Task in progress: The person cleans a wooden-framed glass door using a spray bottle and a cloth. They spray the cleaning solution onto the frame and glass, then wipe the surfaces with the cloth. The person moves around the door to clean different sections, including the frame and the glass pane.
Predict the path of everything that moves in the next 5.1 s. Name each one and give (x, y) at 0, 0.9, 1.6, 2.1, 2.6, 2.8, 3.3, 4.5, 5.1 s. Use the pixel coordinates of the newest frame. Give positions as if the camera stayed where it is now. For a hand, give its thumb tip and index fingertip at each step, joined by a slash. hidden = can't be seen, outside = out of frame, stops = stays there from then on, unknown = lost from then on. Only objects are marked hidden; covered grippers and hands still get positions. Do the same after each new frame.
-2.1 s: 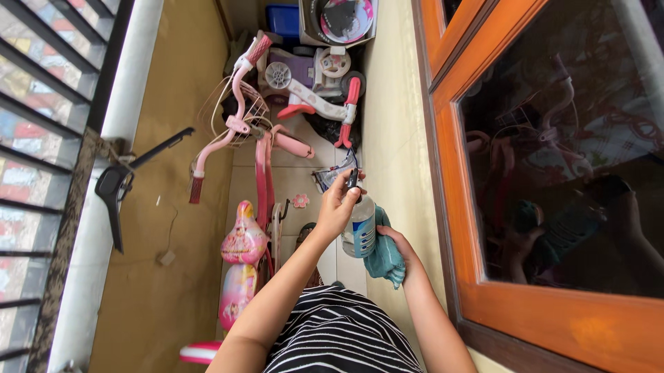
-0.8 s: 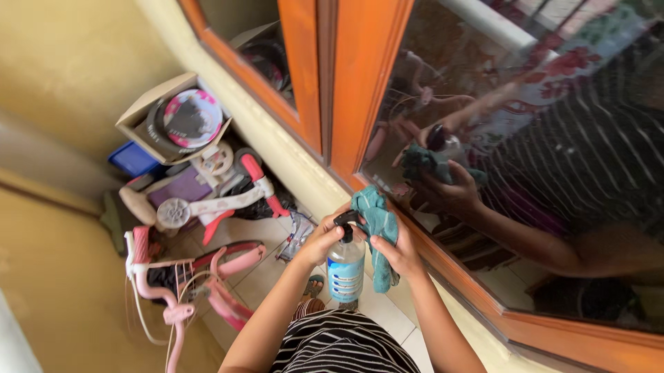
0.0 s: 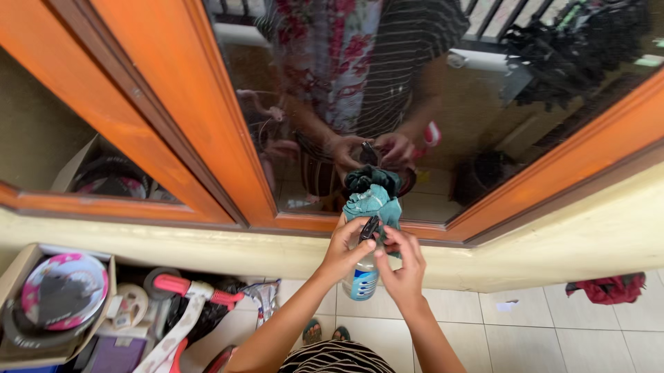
clear spray bottle with black trigger: (365, 267) (426, 255) (440, 184) outside hidden hidden hidden hidden hidden
teal striped cloth: (373, 209) (427, 200) (355, 162) (379, 51) outside outside outside outside outside
left hand: (377, 241)/(379, 225) (434, 248)/(435, 211) (360, 125)/(369, 95) outside unknown
right hand: (377, 249)/(387, 226) (420, 236)/(444, 213) (471, 157)/(488, 123) outside unknown

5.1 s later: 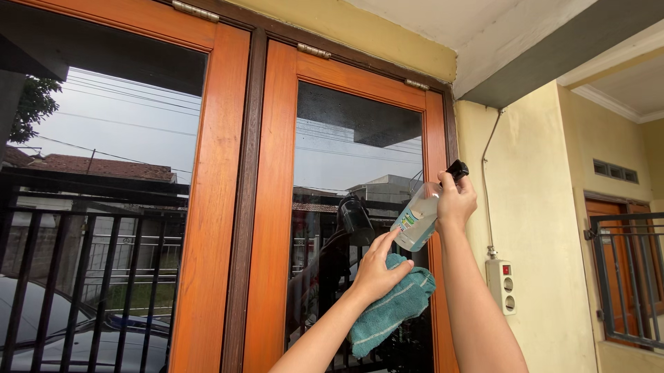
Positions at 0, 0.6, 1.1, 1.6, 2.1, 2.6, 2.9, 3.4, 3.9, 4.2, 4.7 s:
clear spray bottle with black trigger: (423, 212) (424, 241) (398, 242) (356, 257) (359, 293) (394, 302) (411, 309) (429, 333) (409, 345) (384, 352) outside
teal striped cloth: (392, 304) (399, 321) (382, 329) (349, 355) outside outside outside outside outside outside outside
left hand: (410, 265)/(398, 227) (414, 280)/(398, 244) (390, 282)/(371, 247) (357, 298)/(328, 256) (367, 333)/(336, 288) (392, 343)/(367, 303) (406, 351)/(382, 309) (423, 371)/(401, 331) outside/(385, 343) outside/(361, 345) outside/(332, 366)
right hand: (443, 174)/(443, 175) (442, 203)/(439, 204) (413, 203)/(410, 201) (366, 217)/(363, 212) (364, 253)/(362, 248) (407, 259)/(405, 256) (426, 267)/(426, 266) (446, 292)/(445, 291) (422, 308)/(421, 304) (395, 312)/(393, 307) (358, 335)/(356, 323)

